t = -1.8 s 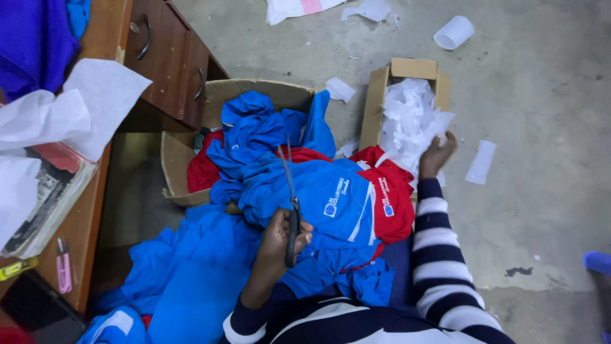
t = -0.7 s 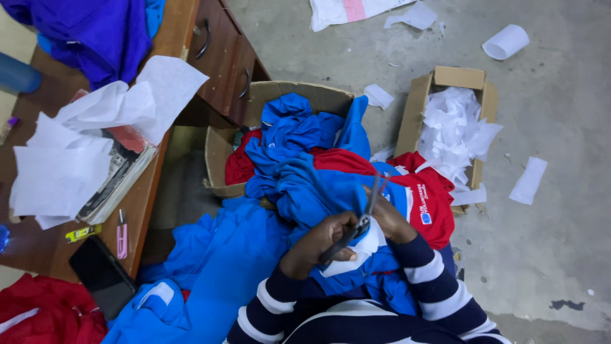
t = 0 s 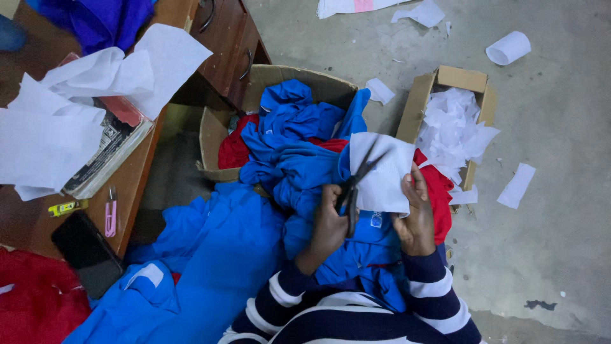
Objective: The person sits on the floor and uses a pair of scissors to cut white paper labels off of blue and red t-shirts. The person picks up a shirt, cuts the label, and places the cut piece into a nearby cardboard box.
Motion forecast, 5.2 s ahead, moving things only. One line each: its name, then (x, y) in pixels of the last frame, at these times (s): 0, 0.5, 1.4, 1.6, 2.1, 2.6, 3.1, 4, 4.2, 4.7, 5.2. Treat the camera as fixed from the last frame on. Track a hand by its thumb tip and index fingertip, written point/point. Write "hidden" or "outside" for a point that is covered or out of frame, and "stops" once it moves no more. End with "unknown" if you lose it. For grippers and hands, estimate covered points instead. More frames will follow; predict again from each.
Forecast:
black-handled scissors: (353, 183) (312, 158) (336, 258) (343, 247) (356, 240) (350, 226) (347, 224) (332, 210) (312, 181) (335, 172) (342, 171)
blue t-shirt: (310, 191) (309, 189) (320, 193) (314, 197) (313, 200) (304, 203) (302, 200) (302, 195) (297, 177) stops
white backing paper sheet: (382, 174) (357, 192) (380, 157) (371, 173) (378, 196) (367, 200) (365, 204) (364, 214) (374, 203) (366, 200) (368, 205)
left hand: (357, 214)/(344, 198) (336, 194)/(329, 176) (335, 299)/(328, 287) (345, 289)/(335, 276) (357, 287)/(344, 274) (358, 268)/(342, 257) (358, 257)/(339, 249) (347, 238)/(328, 233) (328, 211)/(314, 207) (353, 205)/(335, 199) (354, 203)/(341, 189)
right hand: (404, 185)/(412, 169) (386, 228)/(378, 202) (378, 199)/(391, 178) (371, 217)/(380, 197) (375, 232)/(383, 218) (369, 230)/(383, 211) (365, 233)/(380, 212) (365, 247)/(365, 230) (378, 228)/(362, 220) (378, 233)/(400, 206) (404, 216)/(393, 209)

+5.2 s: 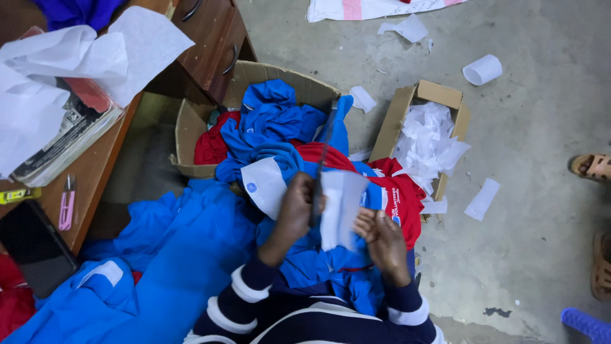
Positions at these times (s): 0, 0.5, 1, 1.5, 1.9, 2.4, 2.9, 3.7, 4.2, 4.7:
black-handled scissors: (320, 172) (324, 170) (335, 171) (352, 169) (351, 170) (347, 167) (237, 146) (116, 172) (243, 165) (289, 190)
blue t-shirt: (277, 177) (277, 177) (277, 177) (277, 177) (277, 177) (277, 177) (277, 177) (277, 177) (284, 198) (294, 188)
white backing paper sheet: (342, 208) (359, 209) (362, 209) (430, 171) (444, 160) (466, 159) (300, 161) outside stops
white backing paper strip: (264, 185) (264, 185) (264, 185) (264, 185) (264, 185) (264, 185) (264, 185) (264, 185) (269, 196) (342, 181)
left hand: (329, 205)/(318, 190) (336, 203)/(325, 188) (333, 202)/(323, 190) (361, 201)/(345, 193) (357, 200)/(345, 192) (353, 201)/(341, 192) (262, 172)/(244, 172) (144, 173)/(128, 176) (266, 195)/(250, 184) (303, 219)/(289, 203)
right hand: (376, 222)/(366, 215) (363, 248)/(358, 226) (385, 217)/(382, 210) (448, 158)/(469, 164) (485, 155)/(483, 161) (488, 151)/(489, 154) (355, 179)/(356, 162) (302, 222)/(310, 198) (289, 230)/(296, 208) (358, 199)/(365, 210)

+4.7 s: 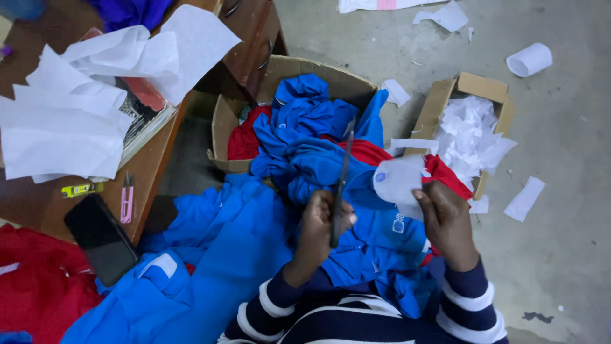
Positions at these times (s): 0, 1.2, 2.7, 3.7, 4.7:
black-handled scissors: (340, 189) (329, 186) (352, 238) (367, 224) (310, 254)
blue t-shirt: (339, 186) (334, 194) (343, 193) (342, 193) (352, 190)
white backing paper strip: (399, 182) (366, 190) (422, 181) (410, 195) (417, 202)
left hand: (355, 219)/(340, 202) (349, 220)/(335, 209) (340, 278)/(337, 258) (354, 260)/(347, 241) (321, 272)/(315, 261)
right hand: (415, 199)/(421, 211) (356, 216)/(362, 218) (422, 195)/(416, 201) (405, 212)/(397, 206) (442, 187)/(435, 194)

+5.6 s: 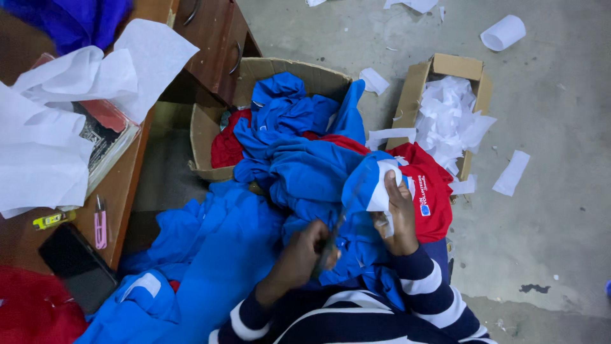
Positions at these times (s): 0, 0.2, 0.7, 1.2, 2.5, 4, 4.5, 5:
black-handled scissors: (332, 239) (339, 257) (341, 243) (343, 242) (342, 243) (287, 160) (274, 165) (188, 209)
blue t-shirt: (320, 191) (322, 189) (323, 193) (314, 192) (315, 198) (307, 197) (336, 190) (269, 209)
white backing paper strip: (384, 189) (390, 182) (383, 200) (376, 205) (368, 226) (353, 243) (396, 241) (364, 221)
left hand: (341, 256)/(330, 247) (336, 290)/(329, 279) (333, 284)/(325, 266) (336, 288)/(329, 267) (333, 282)/(323, 273) (324, 202)/(313, 183) (289, 193)/(269, 180) (209, 254)/(186, 234)
right hand: (396, 176)/(382, 178) (403, 170)/(392, 164) (396, 184)/(393, 176) (389, 191)/(386, 186) (374, 229)/(372, 235) (342, 242)/(349, 192) (375, 214)/(358, 168) (341, 228)/(331, 204)

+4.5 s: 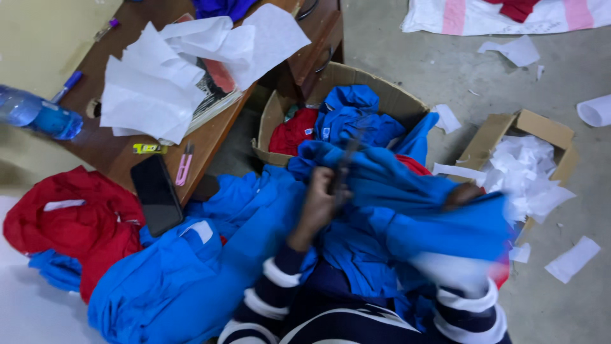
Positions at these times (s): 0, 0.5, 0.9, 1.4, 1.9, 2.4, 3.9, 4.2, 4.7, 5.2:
black-handled scissors: (344, 164) (266, 179) outside (88, 259) (247, 195) (414, 217) (357, 179) (371, 183) (405, 218) (419, 215)
blue t-shirt: (401, 205) (325, 212) (178, 302) (212, 268) (276, 241) stops
blue t-shirt: (368, 263) (368, 263) (368, 263) (368, 263) (368, 263) (368, 263) (455, 271) (427, 279) (409, 237) (391, 217)
white backing paper strip: (453, 272) (417, 244) (352, 257) (388, 242) (521, 205) (530, 200) hidden hidden hidden hidden
white backing paper sheet: hidden hidden hidden hidden hidden hidden (431, 247) (418, 234) (428, 203) (418, 190)
left hand: (351, 195)/(334, 177) (272, 224)/(257, 200) outside (110, 291)/(99, 302) (267, 221)/(267, 211) (422, 250)/(409, 232) (387, 220)/(370, 190) (397, 224)/(383, 199) (402, 244)/(391, 228) (393, 243)/(391, 224)
right hand: (441, 239)/(436, 190) (394, 243)/(389, 217) (333, 256)/(320, 241) (378, 233)/(368, 219) (542, 201)/(540, 199) (525, 218)/(518, 223) (452, 229)/(438, 223) (434, 234)/(456, 193) (434, 200)/(448, 186) (391, 235)/(410, 211)

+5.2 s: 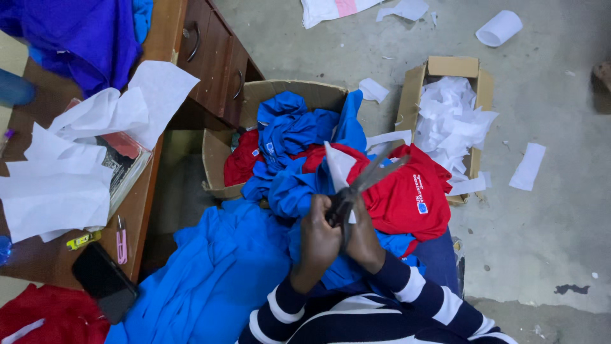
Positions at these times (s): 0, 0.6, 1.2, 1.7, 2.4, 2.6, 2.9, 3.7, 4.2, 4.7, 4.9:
black-handled scissors: (351, 193) (349, 272) (353, 245) (354, 247) (356, 232) (354, 230) (351, 223) (339, 178) (419, 145) (417, 133) (413, 128)
blue t-shirt: (305, 210) (328, 209) (323, 216) (321, 215) (318, 211) (318, 211) (313, 206) (308, 197) stops
white backing paper sheet: (340, 172) (388, 172) (386, 195) (393, 205) (388, 213) (387, 214) (378, 218) (374, 203) (423, 185) (451, 158) (449, 150)
left hand: (340, 227)/(330, 212) (347, 286)/(342, 281) (346, 290)/(336, 280) (359, 289)/(345, 275) (362, 272)/(349, 257) (363, 268)/(346, 258) (361, 259)/(347, 250) (361, 206)/(341, 202) (429, 181)/(408, 169) (433, 147)/(418, 140) (432, 146)/(414, 141)
right hand: (333, 222)/(340, 193) (390, 191)/(400, 177) (376, 232)/(378, 215) (377, 246)/(390, 228) (369, 242)/(371, 236) (368, 244)/(357, 254) (365, 245)/(369, 227) (391, 217)/(370, 224) (429, 191)/(415, 180) (460, 161)/(459, 160) (466, 147)/(469, 159)

